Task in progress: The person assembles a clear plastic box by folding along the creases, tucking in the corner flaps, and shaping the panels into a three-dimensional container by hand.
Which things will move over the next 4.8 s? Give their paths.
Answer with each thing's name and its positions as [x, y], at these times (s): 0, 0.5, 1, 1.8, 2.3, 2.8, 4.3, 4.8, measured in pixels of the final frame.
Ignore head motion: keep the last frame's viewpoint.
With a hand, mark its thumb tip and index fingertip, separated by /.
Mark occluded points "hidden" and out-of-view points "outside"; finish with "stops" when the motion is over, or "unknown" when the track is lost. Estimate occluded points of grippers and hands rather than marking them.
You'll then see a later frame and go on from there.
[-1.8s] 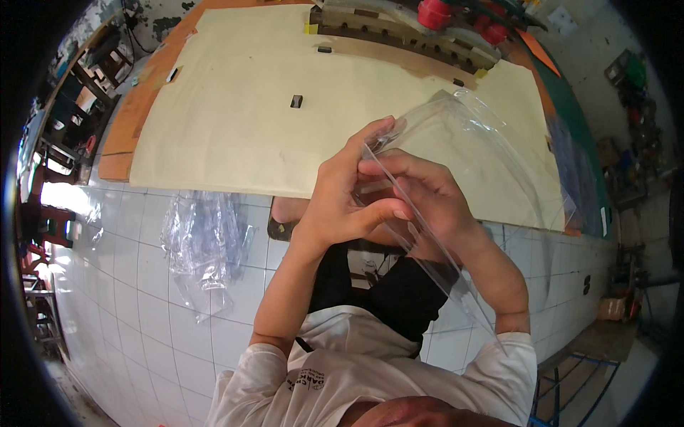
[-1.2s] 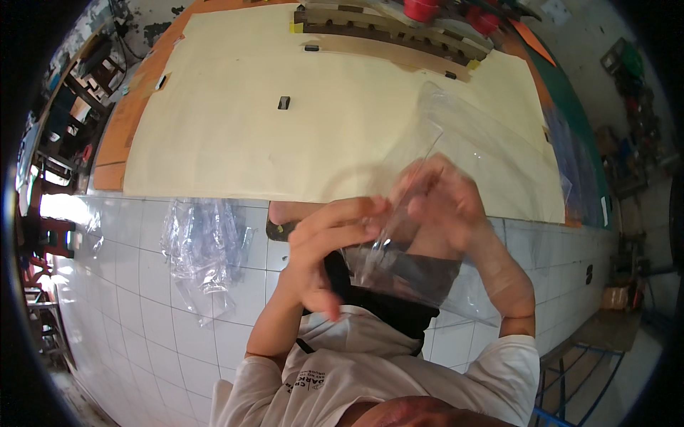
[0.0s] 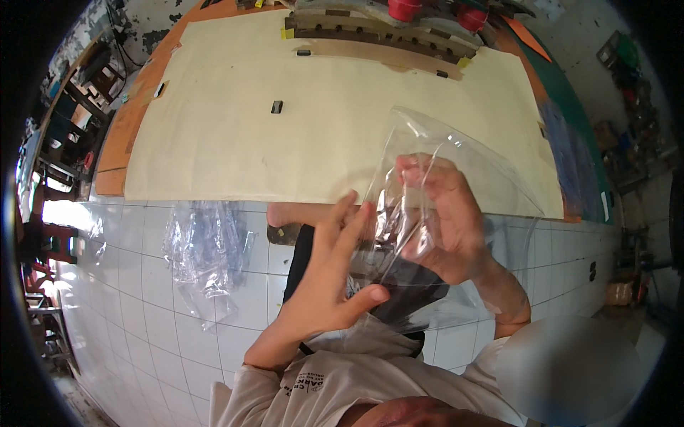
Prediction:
clear plastic box: [444, 219] [420, 234] [417, 236] [425, 222] [412, 231] [412, 237] [448, 260] [432, 245]
left hand: [387, 291]/[361, 204] [383, 256]/[375, 151] [323, 304]/[339, 139] [372, 249]/[346, 129] [392, 252]/[378, 123] [386, 312]/[357, 104] [355, 317]/[386, 207] [399, 290]/[368, 145]
right hand: [400, 246]/[413, 180] [381, 266]/[370, 202] [358, 280]/[335, 215] [364, 240]/[341, 196] [405, 228]/[370, 193] [417, 255]/[341, 203] [382, 285]/[383, 234] [364, 269]/[367, 201]

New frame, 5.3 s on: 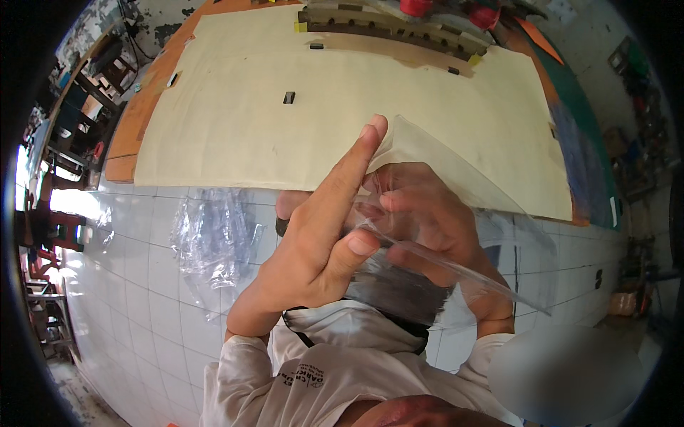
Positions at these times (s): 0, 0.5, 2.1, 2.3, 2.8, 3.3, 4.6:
clear plastic box: [438, 230] [441, 234] [416, 254] [415, 262] [413, 260] [429, 210] [465, 185]
left hand: [380, 243]/[364, 128] [380, 234]/[377, 134] [338, 243]/[396, 105] [375, 239]/[435, 156] [366, 227]/[421, 175] [424, 47]/[441, 57] [325, 276]/[350, 135]
right hand: [384, 256]/[374, 200] [381, 265]/[365, 216] [380, 273]/[363, 197] [386, 285]/[366, 203] [375, 277]/[365, 195] [406, 148]/[395, 62] [496, 135]/[506, 71]

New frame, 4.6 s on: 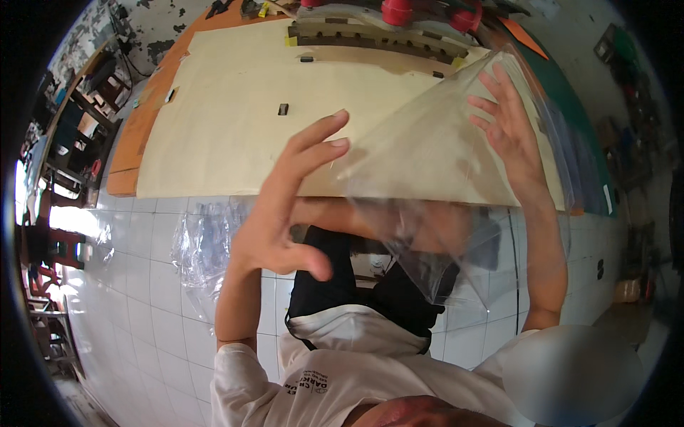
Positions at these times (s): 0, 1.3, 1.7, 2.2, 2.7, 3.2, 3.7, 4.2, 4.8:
clear plastic box: [454, 181] [463, 180] [458, 175] [444, 174] [438, 171] [425, 167] [431, 171] [434, 176] [426, 204]
left hand: [325, 269]/[342, 139] [392, 170]/[389, 102] [383, 172]/[390, 103] [352, 103]/[372, 92] [327, 108]/[361, 101] [307, 124]/[349, 114] [343, 139]/[350, 114] [352, 163]/[350, 132] [309, 102]/[345, 94]
right hand: [479, 131]/[486, 71] [388, 181]/[391, 115] [378, 210]/[358, 156] [341, 213]/[345, 144] [327, 216]/[340, 165] [355, 206]/[335, 161] [355, 206]/[339, 168] [381, 180]/[379, 139] [370, 256]/[353, 211]

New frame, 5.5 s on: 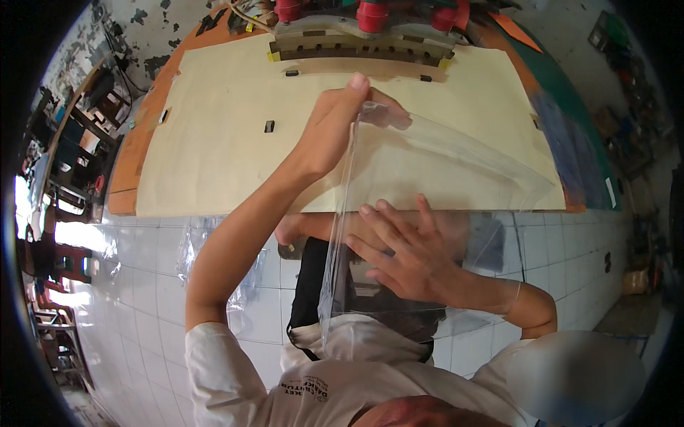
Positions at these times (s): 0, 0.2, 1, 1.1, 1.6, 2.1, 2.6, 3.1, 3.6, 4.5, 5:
clear plastic box: [427, 219] [431, 224] [393, 218] [393, 225] [373, 236] [358, 263] [343, 266] [357, 255] [369, 252] [356, 264] [345, 256]
left hand: [359, 73]/[398, 112] [352, 95]/[386, 111] [211, 159]/[244, 144] [188, 205]/[225, 182] [161, 280]/[264, 111] [235, 214]/[324, 129] [229, 223]/[319, 135] [315, 315]/[302, 155] [319, 308]/[308, 155] [306, 343]/[297, 149] [302, 362]/[276, 146]
right hand: [372, 276]/[351, 243] [376, 261]/[352, 238] [375, 254]/[337, 223] [382, 252]/[355, 210] [387, 266]/[365, 246] [340, 286]/[290, 252] [330, 272]/[276, 252] [343, 272]/[290, 237] [338, 288]/[294, 235] [331, 296]/[280, 273] [334, 297]/[297, 249]

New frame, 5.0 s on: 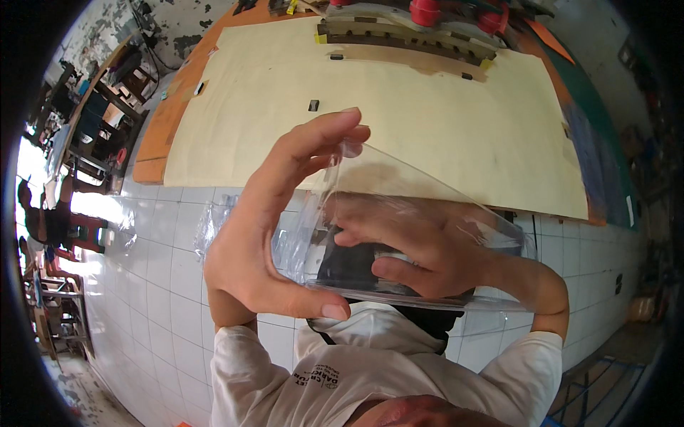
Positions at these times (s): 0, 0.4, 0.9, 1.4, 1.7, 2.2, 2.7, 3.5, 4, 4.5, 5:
clear plastic box: [395, 235] [362, 228] [334, 175] [341, 168] [347, 180] [499, 147] [481, 75] [457, 69] [472, 73] stops
left hand: [343, 339]/[342, 118] [322, 332]/[305, 104] [229, 167]/outside [211, 127]/outside [156, 121]/[210, 26] [215, 111]/[256, 59] unknown
right hand: [373, 278]/[342, 226] [409, 267]/[378, 257] [444, 253]/[429, 216] [396, 248]/[389, 205] [425, 238]/[412, 239] [619, 142]/[606, 145] outside/[557, 4] [543, 10]/outside [646, 97]/[632, 65] [610, 81]/[606, 61] [610, 79]/[602, 55]

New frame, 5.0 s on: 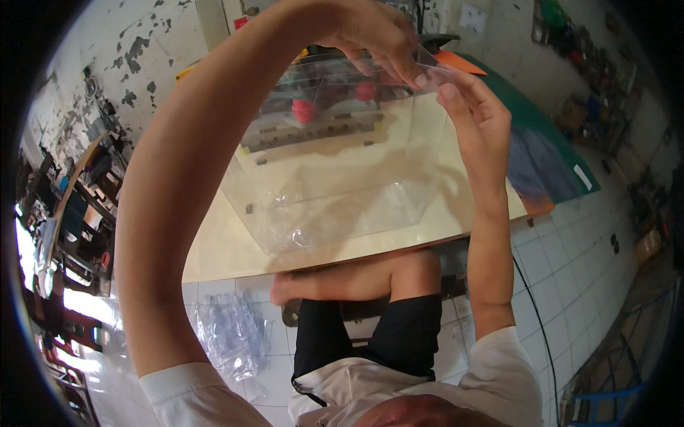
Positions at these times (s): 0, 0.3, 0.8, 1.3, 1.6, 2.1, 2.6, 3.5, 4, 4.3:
clear plastic box: [331, 155] [338, 156] [331, 157] [331, 157] [333, 159] [326, 157] [330, 159] [322, 161] [331, 158] [308, 156]
left hand: [419, 88]/[412, 74] [429, 90]/[423, 71] [428, 79]/[425, 66] [434, 79]/[425, 55] [423, 71]/[408, 64] [415, 59]/[397, 64] [421, 57]/[406, 49] [416, 94]/[419, 54] [241, 146]/[180, 110] [227, 143]/[204, 114]
right hand: [445, 87]/[440, 68] [446, 78]/[428, 68] [435, 66]/[432, 64] [435, 69]/[439, 66] [438, 73]/[441, 67] [440, 73]/[446, 68] [445, 67]/[447, 58] [441, 64]/[433, 56] [462, 73]/[456, 64] [460, 71]/[452, 60]

